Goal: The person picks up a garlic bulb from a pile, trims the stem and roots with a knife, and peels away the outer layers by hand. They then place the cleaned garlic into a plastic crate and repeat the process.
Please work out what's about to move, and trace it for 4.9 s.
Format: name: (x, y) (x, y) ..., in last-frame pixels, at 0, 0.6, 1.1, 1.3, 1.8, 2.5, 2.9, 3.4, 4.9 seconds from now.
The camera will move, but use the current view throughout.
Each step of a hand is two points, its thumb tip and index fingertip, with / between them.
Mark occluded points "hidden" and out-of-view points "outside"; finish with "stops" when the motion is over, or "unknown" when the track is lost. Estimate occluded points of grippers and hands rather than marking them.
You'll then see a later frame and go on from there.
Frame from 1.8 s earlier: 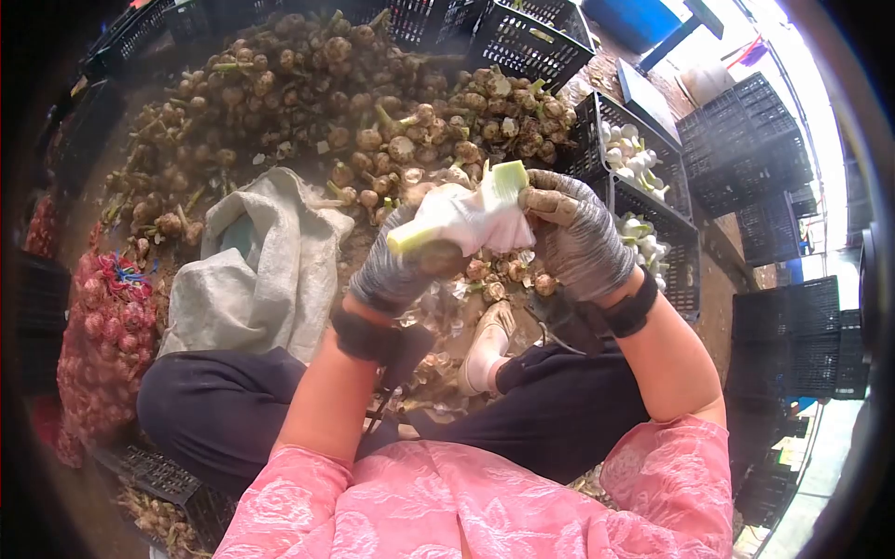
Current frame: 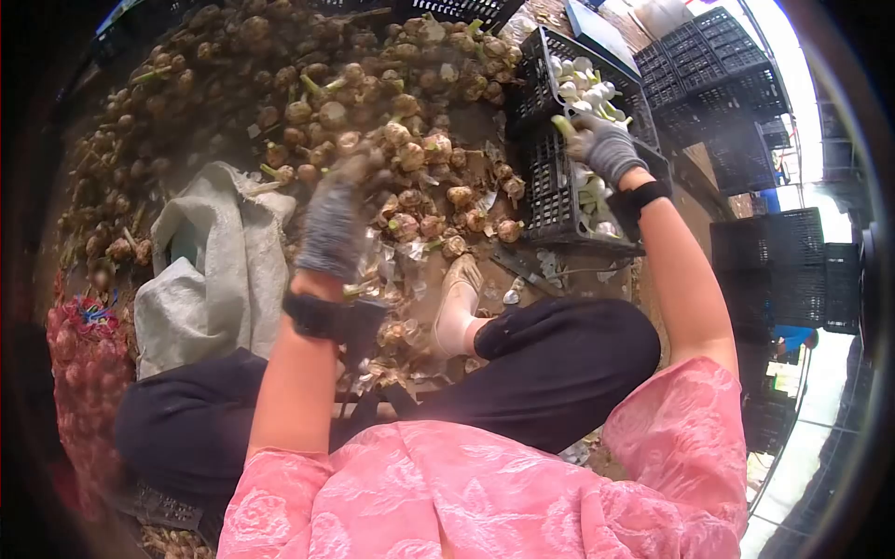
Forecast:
garlic bulb with long stem: hidden (387, 216) (422, 176) (399, 173) (390, 185) (390, 184) (360, 166) (380, 172) (365, 196)
left hand: (360, 159)/(372, 149) (390, 207)/(395, 206) (455, 203)/(416, 145) (446, 197)/(389, 142) (442, 217)/(391, 147) (368, 192)/(402, 160) (318, 160)/(378, 155) (376, 190)/(368, 147) (364, 236)/(372, 147)
right hand: (563, 136)/(571, 130) (464, 203)/(462, 182) (455, 145)/(440, 162) (413, 172)/(415, 144) (426, 172)/(417, 161) (437, 166)/(421, 145) (436, 153)/(430, 155) (422, 174)/(411, 158) (421, 160)/(415, 132)

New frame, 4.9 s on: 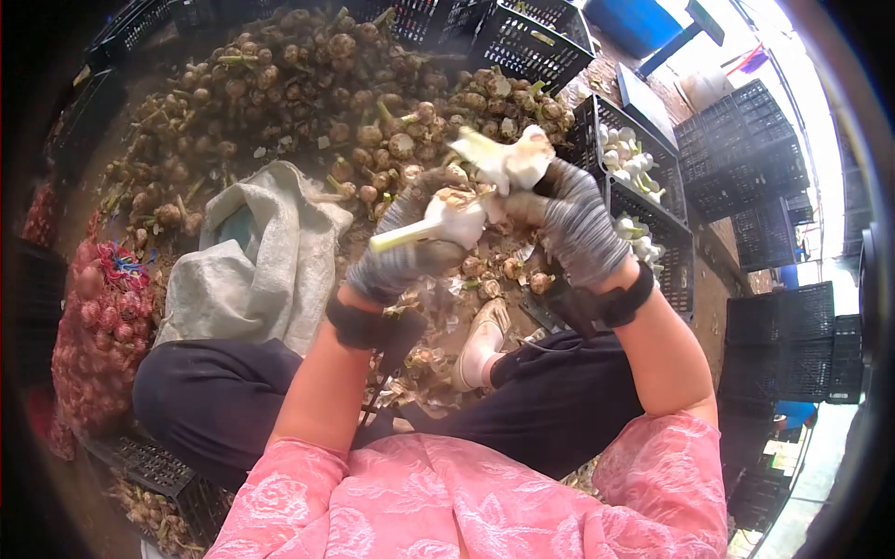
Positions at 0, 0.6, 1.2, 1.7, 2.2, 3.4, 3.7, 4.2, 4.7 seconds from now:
garlic bulb with long stem: (453, 221) (461, 224) (455, 213) (447, 214) (433, 215) hidden hidden hidden hidden
left hand: (452, 250)/(461, 183) (488, 258)/(471, 186) (423, 189)/(462, 178) (426, 186)/(447, 175) (395, 180)/(422, 166) (446, 236)/(441, 211) (445, 233)/(440, 225) (452, 250)/(441, 204) (462, 243)/(451, 214)
right hand: (505, 202)/(500, 179) (505, 214)/(511, 201) (507, 197)/(505, 204) (491, 189)/(488, 187) (440, 258)/(439, 212) (486, 203)/(488, 197) (484, 201)/(483, 194) (461, 231)/(455, 210) (476, 223)/(484, 224)

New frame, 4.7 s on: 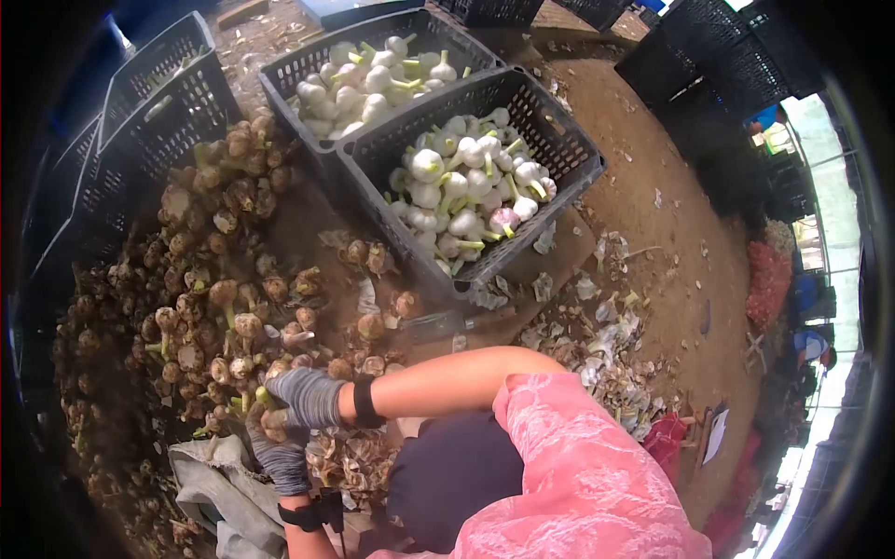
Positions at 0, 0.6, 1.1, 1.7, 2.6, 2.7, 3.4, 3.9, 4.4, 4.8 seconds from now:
large garlic bulb with green stem: (268, 416) (295, 414) (282, 459) outside (225, 528) (227, 536) (238, 543) (249, 557) (235, 552) (243, 534)
left hand: (293, 418)/(263, 398) (319, 421)/(292, 390) (294, 470)/(256, 452) outside/(219, 522) (242, 547)/(202, 503) (248, 546)/(200, 514) (253, 553)/(215, 514) outside/(233, 504) outside/(205, 520) (221, 545)/(220, 508)
right hand: (272, 422)/(282, 393) (304, 401)/(288, 393) (282, 431)/(265, 413) outside/(232, 545) (297, 538)/(266, 516) (250, 543)/(220, 516) (238, 542)/(224, 523) (218, 551)/(211, 529) (197, 527)/(194, 508) (234, 523)/(222, 507)

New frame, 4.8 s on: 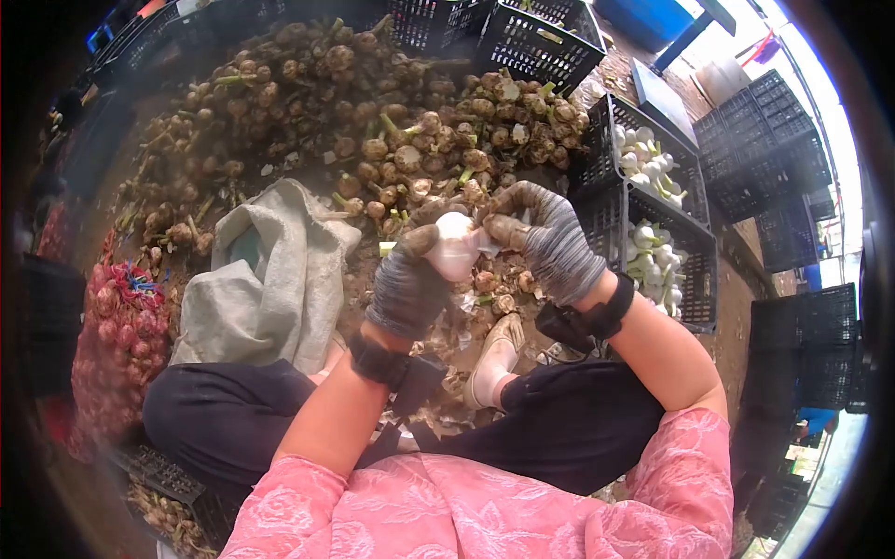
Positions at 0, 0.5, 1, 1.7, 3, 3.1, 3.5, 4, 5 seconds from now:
large garlic bulb with green stem: (453, 246) (432, 248) (404, 231) (641, 174) hidden hidden hidden hidden hidden
purple-tinged garlic bulb: hidden hidden hidden hidden (476, 253) (480, 256) (475, 255) (459, 241) (435, 228)
left hand: (428, 226)/(460, 216) (400, 238)/(416, 207) (372, 204)/(398, 193) (433, 241)/(443, 242) (522, 286)/(475, 218) (524, 287)/(476, 218) (514, 285)/(470, 222) (439, 242)/(495, 220) (400, 240)/(441, 196)
right hand: (486, 229)/(488, 215) (454, 259)/(459, 237) (463, 331)/(457, 311) (617, 180)/(617, 176) (502, 242)/(505, 239) (500, 241)/(503, 231) (513, 248)/(503, 229) (506, 235)/(501, 200) (546, 183)/(531, 175)

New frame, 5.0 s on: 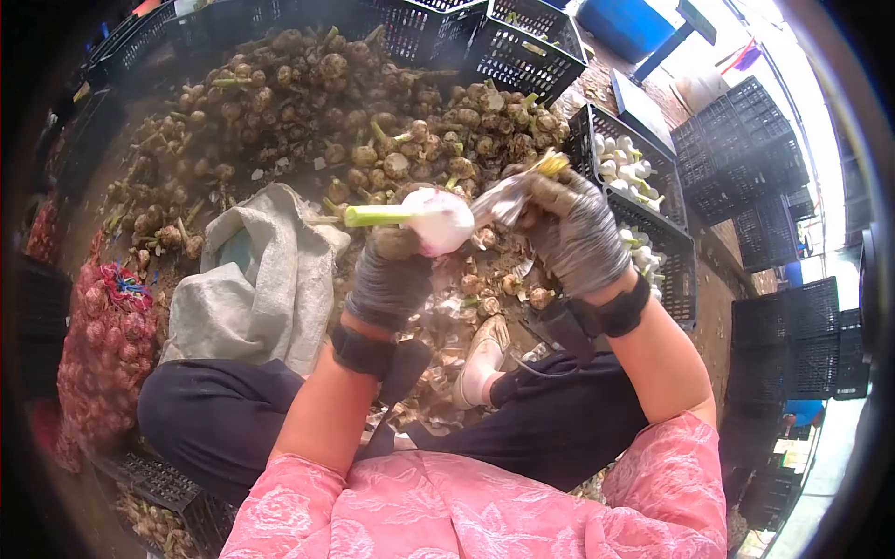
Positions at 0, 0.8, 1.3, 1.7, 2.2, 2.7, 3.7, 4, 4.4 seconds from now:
purple-tinged garlic bulb: (438, 221) (446, 236) (454, 244) (452, 231) (446, 231) (433, 233) (440, 235) stops
left hand: (409, 229)/(441, 194) (474, 261)/(450, 200) (468, 278)/(459, 194) (431, 220)/(469, 203) (447, 266)/(425, 169) (403, 256)/(414, 192) (419, 256)/(419, 188) (394, 254)/(418, 188) (397, 256)/(409, 191)
right hand: (537, 181)/(524, 175) (482, 255)/(494, 238) (506, 205)/(494, 204) (492, 217)/(489, 203) (509, 212)/(501, 172) (507, 201)/(501, 194) (458, 252)/(474, 213) (474, 224)/(473, 207) (475, 214)/(464, 210)

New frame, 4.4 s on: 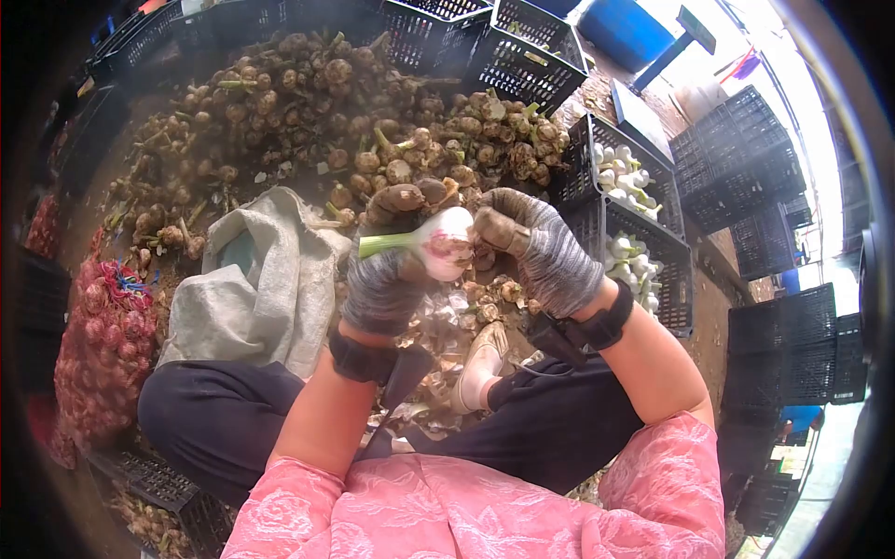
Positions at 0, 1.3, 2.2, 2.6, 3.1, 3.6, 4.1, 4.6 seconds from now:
purple-tinged garlic bulb: (445, 243) (438, 240) (498, 255) hidden hidden hidden hidden hidden
garlic bulb with green stem: hidden hidden hidden hidden (415, 230) (469, 217) (490, 219) (476, 244)
left hand: (406, 259)/(416, 197) (385, 246)/(400, 180) (471, 255)/(464, 231) (433, 242)/(434, 255) (427, 238)/(421, 227) (486, 237)/(463, 200) (503, 236)/(478, 193) (472, 247)/(493, 239)
right hand: (481, 221)/(469, 217) (491, 227)/(485, 211) (487, 259)/(479, 240) (577, 181)/(577, 180) (502, 195)/(505, 182) (488, 202)/(482, 204) (523, 220)/(519, 191) (529, 251)/(512, 219)

